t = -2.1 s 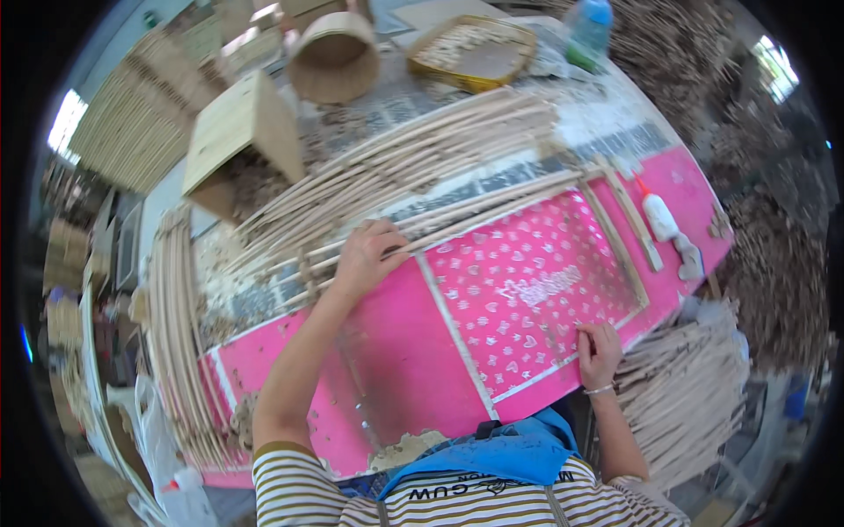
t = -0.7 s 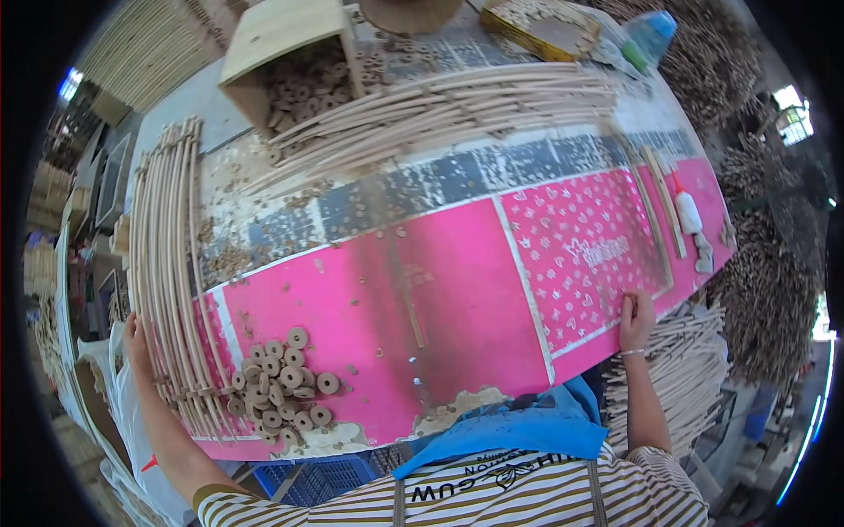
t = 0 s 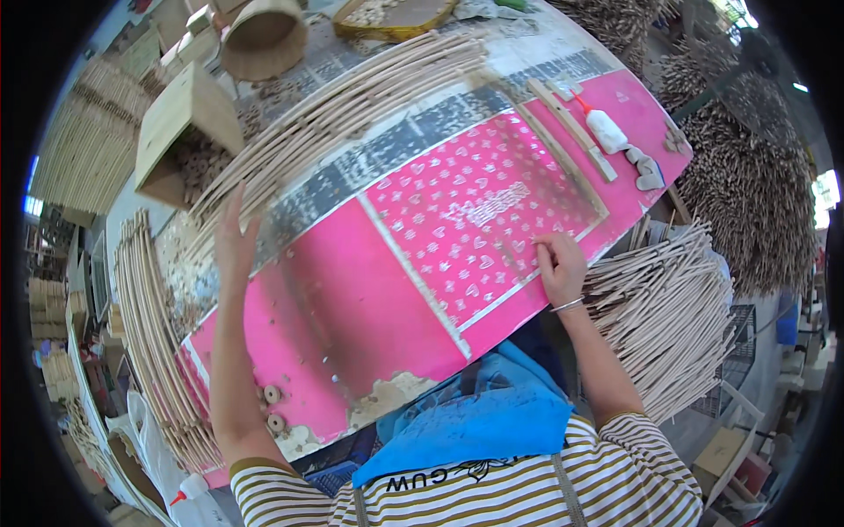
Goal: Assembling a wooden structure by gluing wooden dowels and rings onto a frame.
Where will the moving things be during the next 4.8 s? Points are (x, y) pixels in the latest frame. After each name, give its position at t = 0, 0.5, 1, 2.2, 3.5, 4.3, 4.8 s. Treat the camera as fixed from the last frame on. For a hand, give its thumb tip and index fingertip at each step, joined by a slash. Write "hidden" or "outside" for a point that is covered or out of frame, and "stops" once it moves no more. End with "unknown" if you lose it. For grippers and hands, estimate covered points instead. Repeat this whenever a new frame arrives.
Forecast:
gray work glove: (645, 170) (642, 171) (498, 134) (307, 347) (645, 165) (653, 172) (653, 172)
bundle of ball-tipped wooden dowels: (316, 112) (316, 112) (316, 112) (316, 112) (316, 112) (345, 99) (342, 97)
left hand: (254, 215)/(242, 182) (438, 275)/(447, 251) (452, 313)/(462, 293) (307, 438)/(298, 427) (312, 140)/(298, 103) (313, 135)/(314, 100) (315, 126)/(318, 97)
right hand: (543, 245)/(541, 243) (649, 179)/(654, 168) (509, 131)/(510, 127) (312, 335)/(313, 326) (653, 177)/(656, 163) (564, 222)/(560, 211) (559, 232)/(555, 221)

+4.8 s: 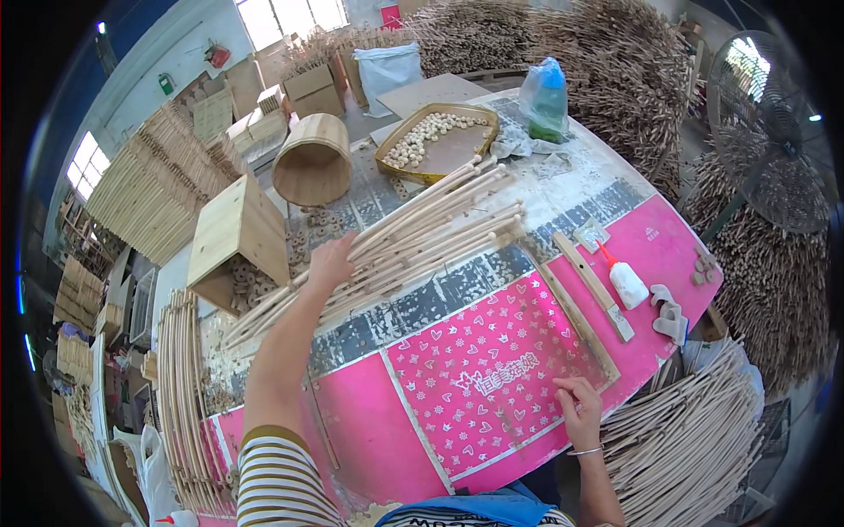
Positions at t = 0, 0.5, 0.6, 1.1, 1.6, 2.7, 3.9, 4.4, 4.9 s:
bundle of ball-tipped wooden dowels: (376, 238) (378, 248) (379, 249) (378, 252) (466, 381) (453, 391) (452, 376) (463, 387) (470, 385)
left hand: (349, 264)/(353, 236) (357, 272)/(367, 242) (357, 270)/(367, 240) (326, 295)/(333, 256) (397, 447)/(403, 419) (387, 364)/(393, 356) (389, 379)/(380, 344) (399, 404)/(401, 363) (375, 376)/(386, 361)
right hand: (561, 391)/(558, 382) (552, 393)/(549, 383) (552, 393)/(548, 384) (551, 391)/(546, 383) (545, 397)/(541, 389) (514, 404)/(509, 396) (488, 326)/(473, 317) (518, 359)/(508, 350) (548, 313)/(541, 304)

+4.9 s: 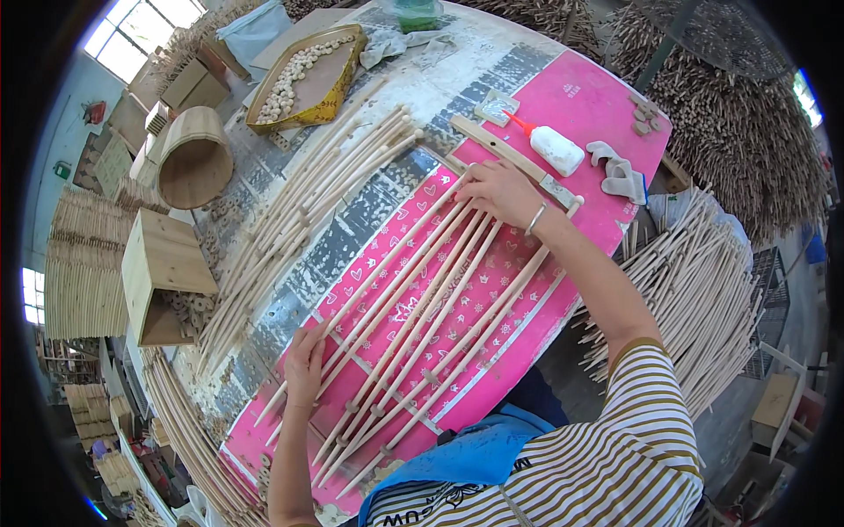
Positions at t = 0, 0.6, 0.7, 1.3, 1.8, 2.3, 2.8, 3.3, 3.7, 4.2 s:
bundle of ball-tipped wooden dowels: (415, 314) (418, 301) (419, 301) (420, 297) (419, 298) (422, 296) (425, 294) stops
left hand: (322, 341)/(325, 322) (321, 338)/(326, 318) (322, 338)/(328, 317) (346, 325)/(346, 298) (373, 351)/(358, 310) (363, 346)/(359, 311) (386, 354)/(360, 309) (398, 360)/(361, 307) (398, 361)/(360, 305) (418, 379)/(384, 325)
right hand: (474, 206)/(462, 200) (485, 162)/(474, 156) (493, 156)/(483, 149) (501, 175)/(498, 173) (487, 202)/(478, 196) (501, 215)/(490, 203) (516, 191)/(509, 182) (507, 176)/(503, 171) (508, 182)/(509, 179) (514, 246)/(510, 242)

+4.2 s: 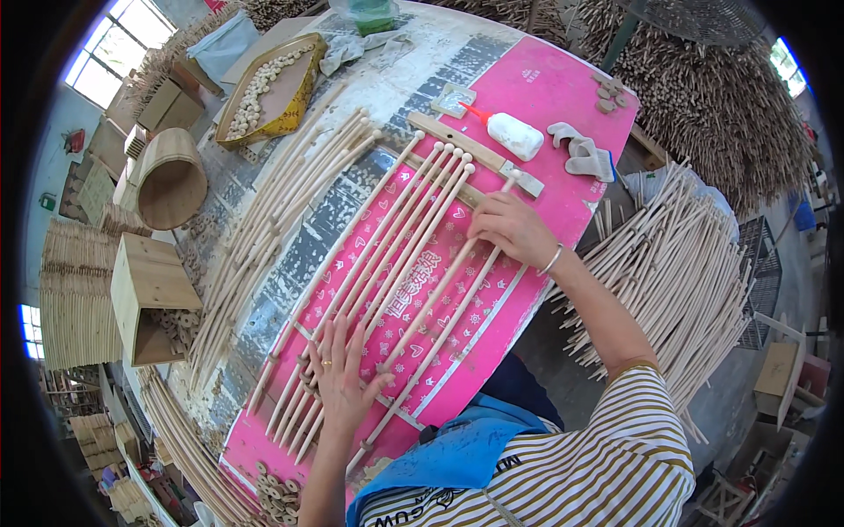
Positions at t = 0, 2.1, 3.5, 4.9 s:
bundle of ball-tipped wooden dowels: (396, 287) (367, 294) stops
ball-tipped wooden dowel: hidden (274, 248) (299, 263) (312, 258)
left hand: (396, 375)/(357, 324) (258, 280)/(250, 258) (295, 278)/(293, 253) (272, 257)/(258, 232)
right hand: (480, 235)/(475, 232) (484, 278)/(479, 273) stops

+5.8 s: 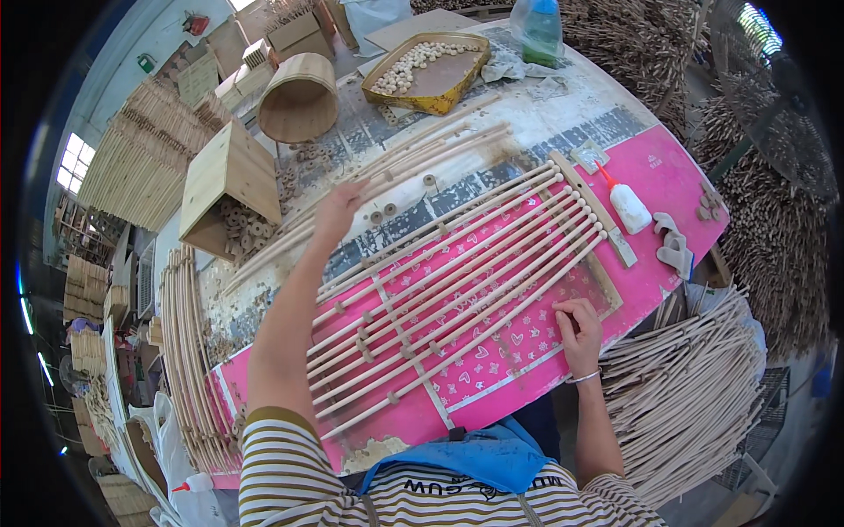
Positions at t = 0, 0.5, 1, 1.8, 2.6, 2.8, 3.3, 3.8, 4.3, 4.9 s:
pair of ball-tipped wooden dowels: (365, 186) (471, 371) (496, 337) (503, 325) (491, 323) stops
pair of ball-tipped wooden dowels: hidden (374, 185) (374, 185) (374, 185) (367, 184) (367, 181) (455, 341) (482, 366) (484, 348) (514, 357)
left hand: (359, 202)/(366, 180) (421, 400)/(434, 373) (449, 368)/(461, 341) (439, 331)/(445, 299) (336, 208)/(334, 191) (332, 213)/(332, 195) (369, 384)/(377, 348) (425, 415)/(419, 378) (415, 400)/(424, 373) (498, 388)/(516, 361)
right hand: (560, 313)/(559, 309) (578, 329)/(583, 307) (574, 299)/(575, 291) (584, 287)/(582, 273) (579, 319)/(578, 310) (580, 320)/(578, 313) (589, 322)/(600, 300) (560, 324)/(565, 311) (558, 316)/(566, 303) (620, 303)/(628, 286)

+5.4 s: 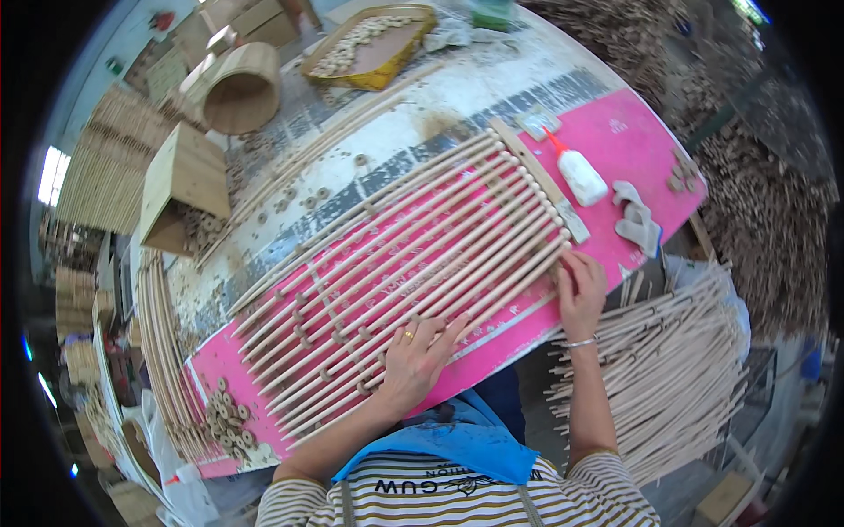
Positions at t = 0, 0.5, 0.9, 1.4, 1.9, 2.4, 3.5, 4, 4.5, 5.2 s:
pair of ball-tipped wooden dowels: (446, 316) (424, 331) stops
few long wooden dowels: (303, 152) (303, 152) (303, 152) (303, 152) (311, 155) (287, 177) (351, 189) (362, 192) (334, 180) (337, 199)
left hand: (450, 348)/(462, 316) (356, 188)/(359, 162) (331, 188)/(334, 180) (278, 214)/(279, 210) (307, 174)/(308, 152) (305, 168)/(308, 156) (327, 209)/(333, 199) (348, 207)/(350, 195) (292, 220)/(295, 207) (298, 242)/(303, 215)
right hand: (563, 270)/(566, 252) (586, 226)/(592, 204) (607, 243)/(610, 225) (601, 251)/(603, 231) (598, 265)/(601, 247) (591, 265)/(590, 247) (562, 283)/(561, 267) (562, 290)/(562, 274) (562, 286)/(562, 272) (575, 244)/(576, 229)

